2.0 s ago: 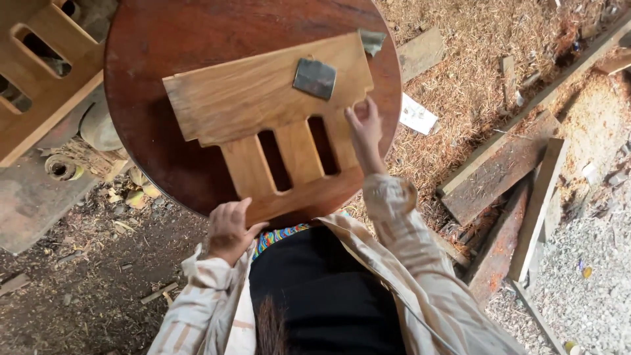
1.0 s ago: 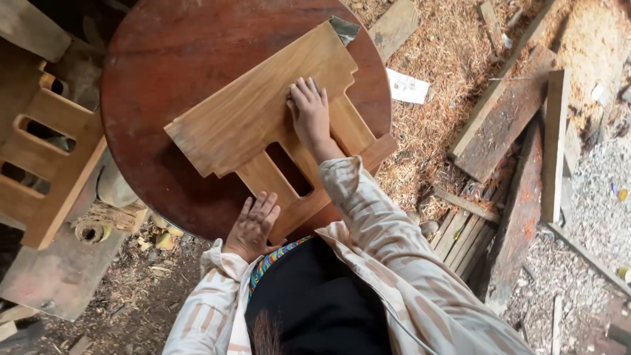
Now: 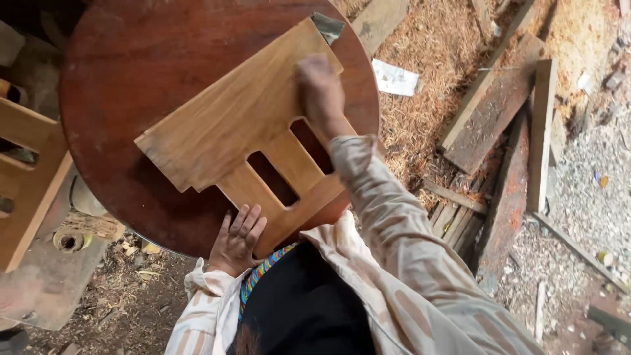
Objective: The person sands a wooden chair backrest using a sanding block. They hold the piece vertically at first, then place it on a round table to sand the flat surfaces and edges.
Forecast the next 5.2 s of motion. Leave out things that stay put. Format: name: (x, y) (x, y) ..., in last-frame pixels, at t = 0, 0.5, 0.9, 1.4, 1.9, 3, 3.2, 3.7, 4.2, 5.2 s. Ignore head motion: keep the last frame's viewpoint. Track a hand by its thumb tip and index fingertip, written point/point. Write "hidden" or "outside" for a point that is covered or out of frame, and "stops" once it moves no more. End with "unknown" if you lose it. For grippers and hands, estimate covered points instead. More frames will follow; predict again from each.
dark sanding block: (312, 71) (327, 83) (330, 89) (268, 127) (276, 65) (150, 166) (228, 97) (279, 94) (317, 180) (313, 182)
left hand: (274, 252)/(264, 221) (275, 251)/(266, 220) (268, 247)/(264, 218) (266, 244)/(263, 219) (262, 242)/(264, 220) (256, 245)/(266, 223) (259, 247)/(266, 221) (270, 248)/(263, 220) (275, 252)/(264, 216) (275, 255)/(264, 217)
right hand: (293, 85)/(290, 76) (315, 92)/(311, 82) (327, 101)/(318, 85) (270, 138)/(259, 122) (273, 75)/(260, 65) (152, 180)/(137, 178) (216, 112)/(206, 102) (270, 100)/(260, 88) (310, 194)/(302, 180) (307, 197)/(296, 187)

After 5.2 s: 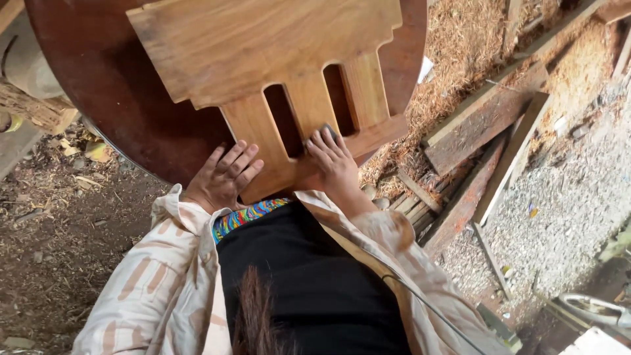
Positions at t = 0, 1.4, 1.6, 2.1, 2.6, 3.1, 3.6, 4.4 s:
dark sanding block: (324, 140) (304, 77) (327, 142) (369, 91) (354, 43) (363, 51) (375, 67) (372, 93)
right hand: (313, 154)/(305, 140) (289, 99)/(287, 78) (307, 170)/(310, 140) (349, 104)/(348, 92) (335, 63)/(341, 38) (347, 67)/(349, 48) (368, 79)/(362, 67) (373, 106)/(360, 90)

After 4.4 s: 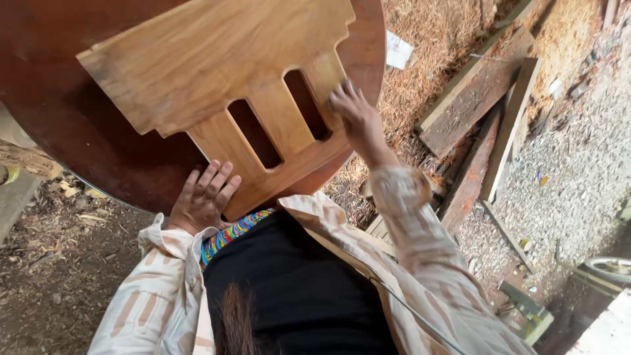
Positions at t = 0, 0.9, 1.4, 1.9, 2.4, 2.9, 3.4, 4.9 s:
dark sanding block: (342, 95) (318, 70) (306, 52) (278, 59) (223, 108) (210, 122) (217, 148) (176, 126)
left hand: (247, 220)/(238, 177) (251, 222)/(240, 177) (251, 223)/(240, 178) (239, 214)/(241, 185) (231, 198)/(227, 195) (232, 203)/(223, 200) (238, 206)/(227, 197) (244, 211)/(223, 199)
right hand: (346, 107)/(330, 93) (313, 87)/(305, 73) (305, 70)/(291, 59) (281, 84)/(264, 77) (219, 139)/(205, 128) (216, 148)/(200, 139) (216, 164)/(198, 159) (182, 148)/(166, 143)

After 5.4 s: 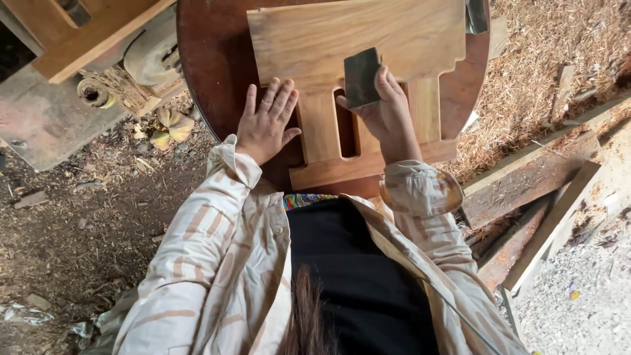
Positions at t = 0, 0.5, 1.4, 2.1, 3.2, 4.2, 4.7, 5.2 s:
slotted wooden chair backrest: (363, 79) (363, 79) (363, 79) (366, 92) (361, 85) (377, 81) (379, 79) (381, 78)
dark sanding block: (362, 78) (378, 84) (397, 109) (346, 167) (439, 146) (432, 143) (421, 151) (437, 141)
left hand: (301, 130)/(296, 90) (331, 134)/(324, 94) (323, 93)/(332, 76) (310, 192)/(294, 162) (304, 188)/(294, 162) (343, 179)/(356, 151) stops
right hand: (381, 67)/(365, 72) (403, 73)/(367, 68) (415, 106)/(400, 92) (336, 188)/(331, 169) (434, 157)/(435, 143) (424, 154)/(431, 137) (414, 160)/(417, 146) (424, 146)/(426, 135)

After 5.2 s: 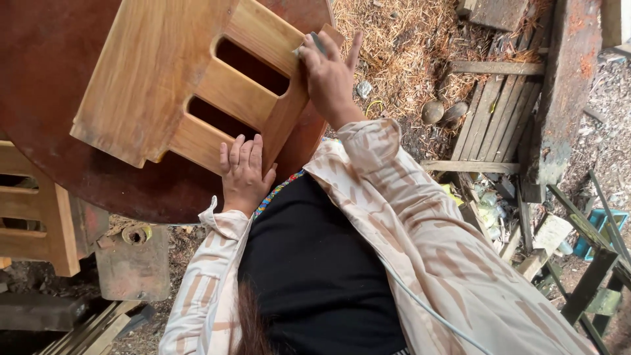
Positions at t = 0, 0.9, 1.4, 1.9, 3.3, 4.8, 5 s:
slotted wooden chair backrest: (195, 69) (192, 66) (191, 68) (191, 68) (199, 83) (200, 78) (197, 78)
dark sanding block: (313, 47) (306, 107) (309, 79) (316, 59) (302, 89) (245, 147) (209, 182)
left hand: (275, 163)/(257, 137) (274, 162)/(256, 136) (274, 165)/(256, 136) (274, 164)/(257, 136) (267, 186)/(222, 157) (224, 204)/(197, 193) (221, 207)/(193, 192)
right hand: (309, 65)/(297, 54) (314, 105)/(300, 99) (311, 91)/(297, 80) (321, 62)/(305, 54) (297, 104)/(288, 101) (251, 171)/(244, 165) (222, 196)/(218, 192)

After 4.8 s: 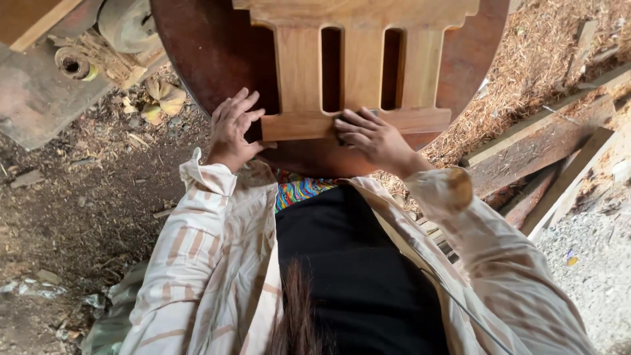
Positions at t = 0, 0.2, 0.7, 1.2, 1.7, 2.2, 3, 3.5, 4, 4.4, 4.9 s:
slotted wooden chair backrest: (361, 39) (359, 37) (361, 39) (361, 39) (361, 39) (362, 47) (362, 52) (365, 49) (371, 41) (387, 23) (382, 9)
dark sanding block: (353, 125) (296, 118) (266, 121) (302, 124) (312, 124) (310, 128) (351, 135) (354, 125) (343, 121) (374, 87) (384, 38)
left hand: (270, 141)/(265, 113) (266, 141)/(264, 109) (210, 123)/(250, 94) (169, 114)/(199, 110) (214, 128)/(228, 129) (260, 141)/(263, 113) (256, 142)/(264, 115) (253, 142)/(265, 114) (251, 139)/(264, 111) (320, 146)/(325, 102) (343, 136)/(351, 108)
right hand: (339, 145)/(334, 135) (296, 140)/(292, 132) (271, 142)/(260, 135) (303, 141)/(290, 136) (305, 146)/(300, 134) (299, 146)/(296, 137) (333, 156)/(329, 147) (352, 139)/(343, 134) (331, 137)/(327, 128) (368, 96)/(375, 82) (374, 60)/(381, 36)

